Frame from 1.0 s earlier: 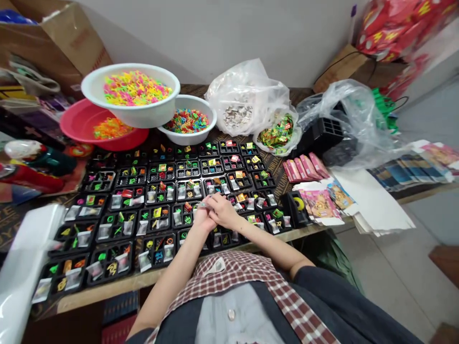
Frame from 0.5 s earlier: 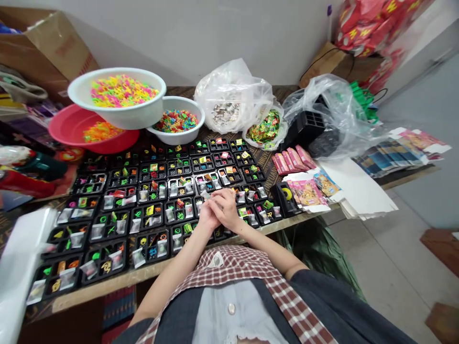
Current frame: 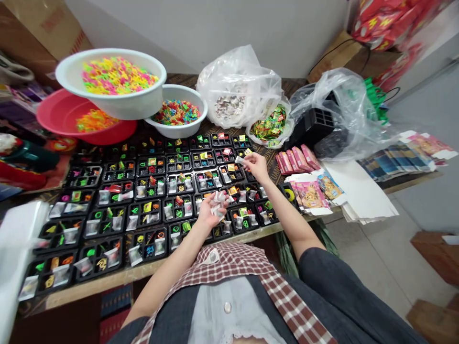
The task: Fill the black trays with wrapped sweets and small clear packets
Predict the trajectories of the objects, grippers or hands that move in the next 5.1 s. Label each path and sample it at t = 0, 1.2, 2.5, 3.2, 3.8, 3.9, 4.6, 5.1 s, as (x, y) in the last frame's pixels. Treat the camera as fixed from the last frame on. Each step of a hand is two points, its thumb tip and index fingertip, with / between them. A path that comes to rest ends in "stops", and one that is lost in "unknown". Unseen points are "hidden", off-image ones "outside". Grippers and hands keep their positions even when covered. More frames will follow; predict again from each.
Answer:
handful of small clear packets: (218, 204) (208, 205) (226, 218) (220, 203) (213, 202) (212, 201) (212, 195) (204, 188)
small clear packet: (240, 161) (236, 200) hidden hidden hidden hidden hidden hidden
left hand: (217, 194)/(223, 191) (209, 192)/(213, 193) (234, 205)/(237, 210) (226, 196)/(227, 192) (219, 192)/(221, 186) (218, 191)/(220, 184) (214, 183)/(220, 182) (201, 178)/(205, 175)
right hand: (239, 161)/(243, 162) (232, 206)/(236, 202) (258, 160)/(258, 164) (230, 196)/(228, 192) (243, 154)/(244, 155) (237, 156)/(239, 154) (251, 147)/(253, 150) (218, 186)/(216, 178)

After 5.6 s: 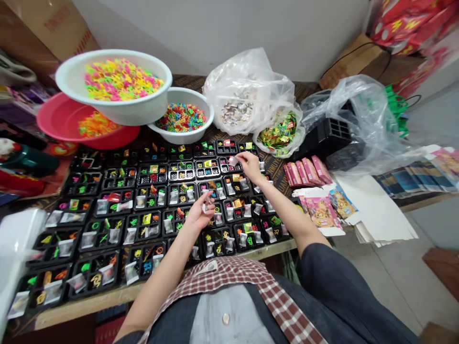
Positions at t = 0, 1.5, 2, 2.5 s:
handful of small clear packets: (208, 206) (198, 200) (191, 186) hidden
small clear packet: (233, 161) (222, 168) hidden hidden
left hand: (210, 192)/(212, 192) (193, 190)/(200, 187) (199, 178)/(195, 181) (200, 170)/(199, 172)
right hand: (235, 160)/(233, 162) (203, 191)/(203, 184) (209, 173)/(210, 174) (216, 167)/(220, 165)

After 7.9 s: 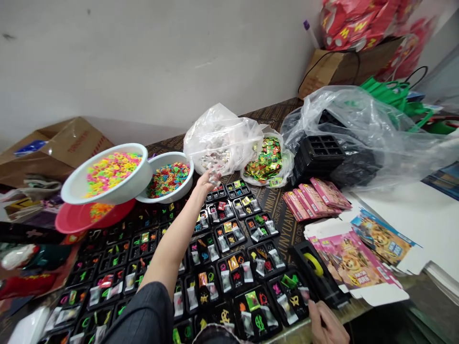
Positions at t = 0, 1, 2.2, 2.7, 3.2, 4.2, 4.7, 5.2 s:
handful of small clear packets: (214, 176) (191, 267) (197, 241) (190, 244) (183, 241) (180, 250) (185, 263) (152, 313)
left hand: (216, 166)/(217, 167) (197, 250)/(192, 244) (198, 223)/(196, 225) (190, 227)/(191, 226) (186, 226)/(186, 225) (182, 233)/(184, 235) (186, 245)/(188, 244) (156, 312)/(160, 285)

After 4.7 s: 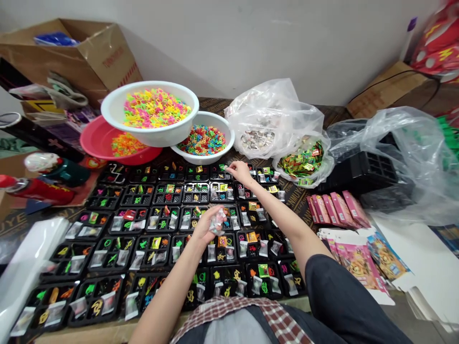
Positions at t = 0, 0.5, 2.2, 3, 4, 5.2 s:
handful of small clear packets: (218, 222) (188, 253) (182, 255) (182, 232) (177, 232) (176, 224)
left hand: (222, 207)/(222, 207) (194, 254)/(193, 233) (188, 251)/(188, 233) (186, 220)/(187, 213) (182, 217)/(181, 215) (187, 225)/(183, 217)
right hand: (225, 168)/(227, 172) (209, 150)/(212, 150) (244, 163)/(247, 167) (179, 248)/(179, 249) (184, 207)/(182, 203) (177, 211)/(180, 215)

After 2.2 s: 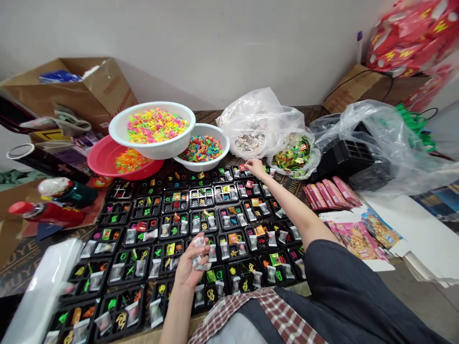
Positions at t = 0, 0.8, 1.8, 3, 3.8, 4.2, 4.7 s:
handful of small clear packets: (199, 253) (195, 234) (191, 234) (189, 227) (184, 244) (170, 246) (173, 237)
left hand: (205, 249)/(201, 233) (198, 222)/(198, 216) (194, 219)/(192, 218) (200, 226)/(194, 220) (184, 227)/(184, 225) (174, 230)/(169, 229) (176, 222)/(178, 222)
right hand: (242, 164)/(245, 167) (196, 247)/(196, 249) (194, 211)/(191, 207) (188, 215)/(191, 218) (178, 187)/(178, 182) (167, 181)/(167, 180) (205, 181)/(203, 185)

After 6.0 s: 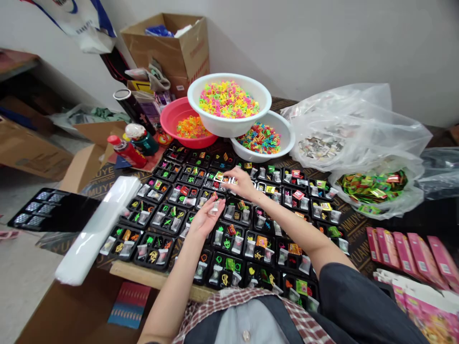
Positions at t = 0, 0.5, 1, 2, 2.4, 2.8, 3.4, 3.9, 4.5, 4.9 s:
handful of small clear packets: hidden hidden hidden hidden hidden (333, 146) (238, 217) (201, 223) (187, 194) (180, 195)
left hand: (216, 203)/(215, 194) (209, 198)/(210, 195) (208, 178)/(207, 173) (192, 207)/(187, 203) (196, 207)/(191, 203) (198, 204)/(193, 201) (230, 205)/(231, 197) (194, 211)/(205, 203) (181, 187)/(183, 182) (174, 188)/(175, 186)
right hand: (220, 182)/(221, 176) (224, 175)/(223, 178) (225, 181)/(227, 181) (294, 148)/(305, 142) (300, 150)/(304, 144) (324, 135)/(326, 134) (226, 217)/(227, 213) (201, 217)/(199, 216) (189, 176)/(182, 172) (196, 167)/(192, 164)

